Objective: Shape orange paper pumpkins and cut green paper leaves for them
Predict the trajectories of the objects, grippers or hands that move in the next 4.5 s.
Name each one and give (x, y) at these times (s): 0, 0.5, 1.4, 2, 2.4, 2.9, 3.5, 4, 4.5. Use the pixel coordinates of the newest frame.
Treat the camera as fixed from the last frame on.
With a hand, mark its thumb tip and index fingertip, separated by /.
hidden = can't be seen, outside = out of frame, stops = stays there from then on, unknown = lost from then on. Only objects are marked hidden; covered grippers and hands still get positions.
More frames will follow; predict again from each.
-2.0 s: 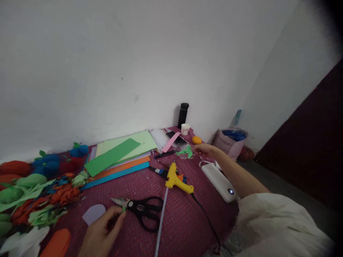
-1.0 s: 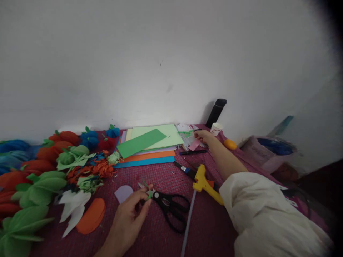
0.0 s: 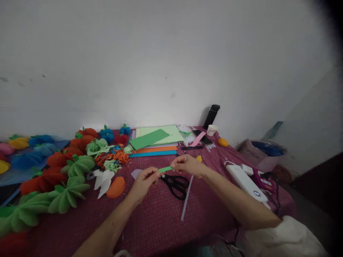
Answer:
wide short green paper strip: (166, 169) (164, 177) (164, 171) (164, 171) (163, 172) (164, 171) (170, 162) (171, 170) (171, 170)
left hand: (160, 172)/(161, 178) (164, 178)/(164, 179) (159, 172)/(159, 176) (160, 173)/(157, 178) (161, 175)/(162, 171) (159, 174)/(158, 178) (156, 172)/(156, 170) stops
right hand: (171, 166)/(173, 170) (165, 175)/(166, 176) (170, 167)/(171, 171) (171, 167)/(171, 171) (170, 167)/(170, 171) (170, 166)/(171, 170) (174, 163)/(171, 163) (181, 163)/(177, 161) (190, 129)/(188, 130)

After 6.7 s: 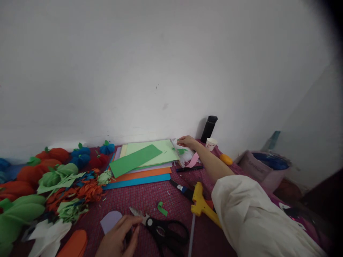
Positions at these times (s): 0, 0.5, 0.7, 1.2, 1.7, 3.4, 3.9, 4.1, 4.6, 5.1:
right hand: (177, 141)/(176, 141) (179, 138)/(179, 143) (179, 141)/(178, 142) (180, 147)/(180, 146) (179, 147)/(179, 146) (175, 151)/(174, 149) unknown

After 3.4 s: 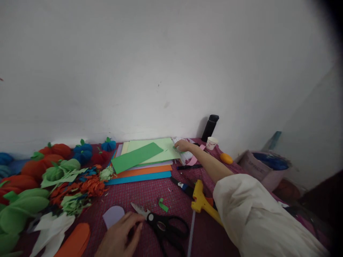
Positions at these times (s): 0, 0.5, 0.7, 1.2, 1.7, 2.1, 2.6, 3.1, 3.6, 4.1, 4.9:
narrow short green paper strip: hidden hidden hidden hidden hidden hidden (143, 228) (145, 221) (146, 229) (148, 236) (153, 236)
left hand: (141, 226)/(147, 221) (141, 224)/(147, 223) (142, 225)/(147, 223) (142, 225)/(148, 223) (142, 225)/(148, 223) (137, 221)/(142, 210) (139, 227)/(145, 215) (141, 222)/(145, 221) (145, 223)/(147, 229) (148, 229)/(148, 240) (147, 235)/(153, 230)

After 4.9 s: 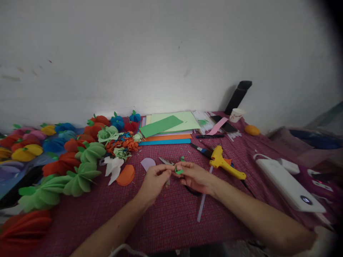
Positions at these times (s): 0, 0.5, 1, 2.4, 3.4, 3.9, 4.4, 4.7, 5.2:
narrow short green paper strip: (179, 172) (182, 171) (179, 175) (175, 167) (177, 168) (173, 169) (172, 168) (174, 168) (175, 168)
left hand: (174, 170)/(178, 170) (178, 172)/(180, 171) (175, 173)/(176, 177) (173, 168)/(174, 172) (173, 170)/(176, 166) (170, 165)/(171, 167) (168, 162)/(168, 167) (169, 164)/(169, 166) (172, 166)/(173, 164)
right hand: (177, 168)/(176, 169) (178, 171)/(177, 168) (176, 172)/(175, 170) (185, 160)/(182, 167) (182, 170)/(180, 170) (181, 173)/(179, 174) (181, 178)/(177, 178) (179, 172)/(179, 170) (177, 170)/(179, 174)

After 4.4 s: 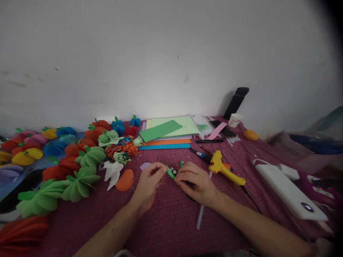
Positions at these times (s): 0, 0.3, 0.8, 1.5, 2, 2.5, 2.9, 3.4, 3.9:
narrow short green paper strip: (171, 173) (173, 174) (174, 173) (170, 180) (172, 171) (173, 173) (174, 172) (177, 167) (183, 156)
left hand: (167, 167)/(167, 172) (168, 169)/(168, 171) (171, 171)/(172, 170) (169, 170)/(167, 179) (168, 168)/(166, 176) (171, 169)/(169, 176) stops
right hand: (180, 183)/(175, 183) (178, 178)/(178, 175) (176, 176)/(178, 180) (171, 188)/(172, 194) (177, 171)/(178, 176) (179, 173)/(178, 176) (180, 170)/(179, 173) (182, 167)/(181, 170) (191, 155)/(188, 158)

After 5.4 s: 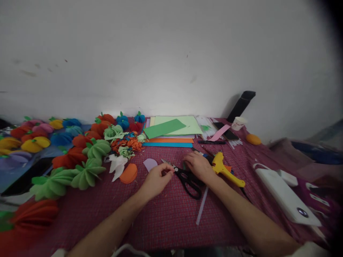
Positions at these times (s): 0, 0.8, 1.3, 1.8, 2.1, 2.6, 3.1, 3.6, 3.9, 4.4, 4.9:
wide short green paper strip: (185, 166) (176, 171) (176, 170) (179, 164) (181, 162) (182, 163) (182, 168) (180, 175) (180, 171) (178, 179) (173, 181)
left hand: (173, 172)/(176, 173) (173, 166)/(174, 172) (169, 163)/(170, 169) (169, 162)/(168, 168) (170, 165)/(170, 171) (171, 167)/(171, 173) (179, 174)/(179, 175) (179, 171)/(179, 173) (179, 174)/(179, 173) (179, 175)/(183, 182) (180, 176)/(179, 173)
right hand: (187, 161)/(184, 162) (177, 178)/(177, 177) (176, 180)/(177, 184) (182, 166)/(182, 169) (186, 160)/(185, 164) (187, 157)/(185, 165) (181, 170)/(179, 174) (181, 176)/(177, 176) (182, 171)/(179, 173) (183, 169)/(181, 173) (181, 171)/(180, 174)

